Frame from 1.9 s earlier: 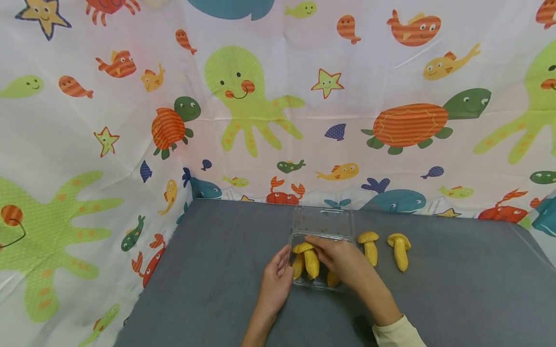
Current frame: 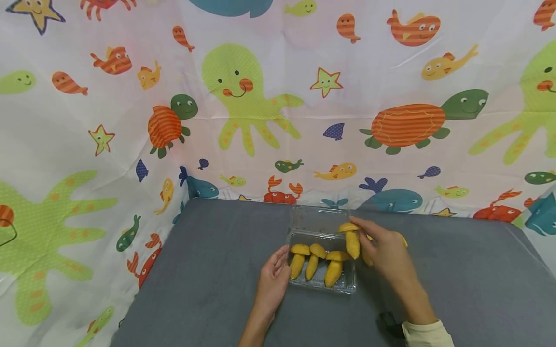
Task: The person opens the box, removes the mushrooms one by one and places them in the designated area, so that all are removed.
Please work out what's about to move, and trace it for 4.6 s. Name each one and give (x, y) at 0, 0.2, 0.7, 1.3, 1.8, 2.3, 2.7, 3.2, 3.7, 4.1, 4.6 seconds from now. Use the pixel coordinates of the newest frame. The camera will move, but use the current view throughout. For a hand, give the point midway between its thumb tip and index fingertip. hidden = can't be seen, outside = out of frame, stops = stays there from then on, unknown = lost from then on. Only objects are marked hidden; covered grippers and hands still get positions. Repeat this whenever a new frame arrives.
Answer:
clear plastic clamshell box: (322, 249) (322, 249) (322, 249) (322, 249) (322, 249) (323, 250) (324, 251) (318, 251) (310, 247) stops
yellow mushroom: (351, 240) (357, 239) (374, 239) (398, 242) (411, 244) (421, 248) (422, 252) (423, 255) (422, 256) stops
left hand: (290, 254) (290, 253) (290, 256) (289, 256) (288, 255) (287, 255) (286, 255) (282, 255) (276, 256) stops
right hand: (355, 226) (362, 225) (379, 225) (403, 228) (417, 231) (426, 235) (427, 238) (429, 240) stops

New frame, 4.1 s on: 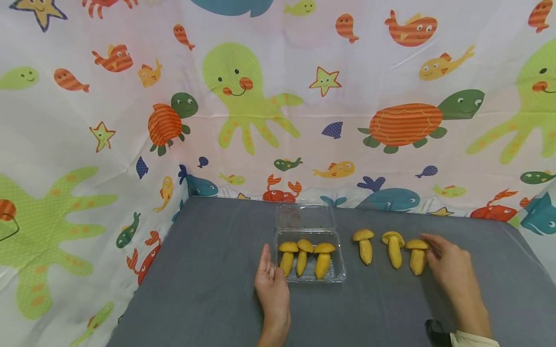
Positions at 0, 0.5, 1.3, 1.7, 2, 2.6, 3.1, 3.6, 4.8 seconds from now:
left hand: (275, 254) (276, 253) (277, 250) (279, 249) (279, 248) stops
right hand: (425, 243) (426, 241) (413, 234) (367, 233) (342, 241) (329, 247) stops

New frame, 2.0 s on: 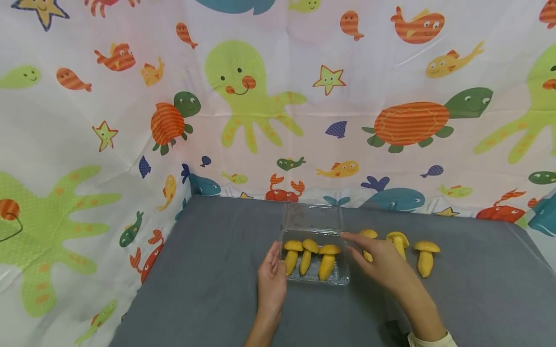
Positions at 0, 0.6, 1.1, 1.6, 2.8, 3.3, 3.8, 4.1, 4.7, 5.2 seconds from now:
yellow mushroom: (328, 261) (328, 261) (326, 260) (326, 260) (324, 259) (329, 253) (335, 252) (335, 253) (345, 253) (357, 252)
right hand: (346, 241) (332, 247) (332, 248) (332, 250) (330, 248) (335, 240) (339, 238) (342, 237) (352, 236) (363, 237)

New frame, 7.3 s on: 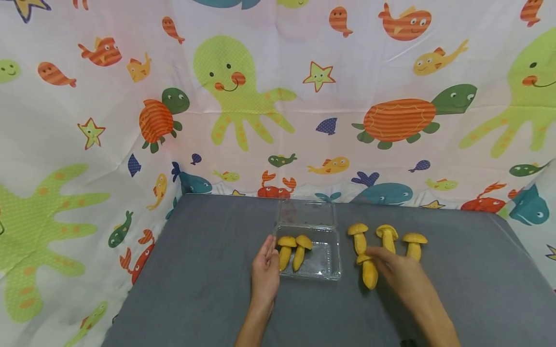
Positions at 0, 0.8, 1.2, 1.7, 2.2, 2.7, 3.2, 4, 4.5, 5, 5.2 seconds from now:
right hand: (370, 254) (369, 258) (369, 262) (371, 265) (365, 250) (346, 234) (328, 232) (313, 238) (305, 241) stops

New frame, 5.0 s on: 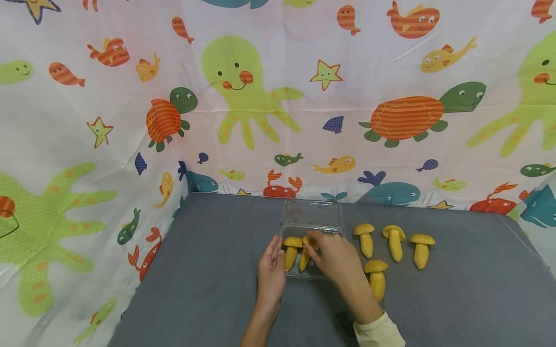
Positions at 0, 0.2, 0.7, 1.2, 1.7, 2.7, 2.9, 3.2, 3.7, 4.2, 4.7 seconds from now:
yellow mushroom: (306, 253) (306, 252) (306, 254) (313, 257) (318, 257) (322, 247) (327, 245) (336, 242) (364, 244) (383, 252) (398, 260)
right hand: (308, 241) (308, 242) (308, 245) (314, 244) (318, 242) (324, 232) (330, 230) (342, 228) (372, 230) (392, 237) (407, 245)

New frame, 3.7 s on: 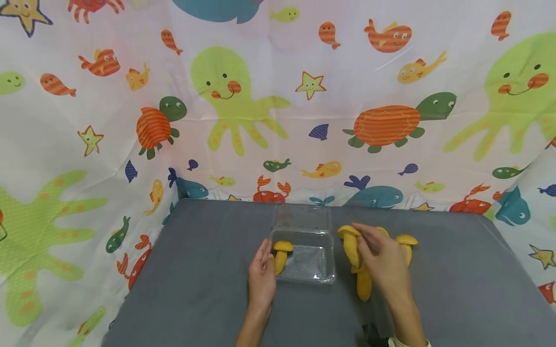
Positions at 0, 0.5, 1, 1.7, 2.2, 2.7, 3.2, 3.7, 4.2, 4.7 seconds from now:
yellow mushroom: (350, 245) (368, 252) (382, 260) (391, 268) (390, 273) (391, 276) stops
right hand: (357, 231) (376, 237) (390, 245) (398, 253) (396, 257) (396, 261) (394, 262) (395, 262) (398, 262) (406, 261)

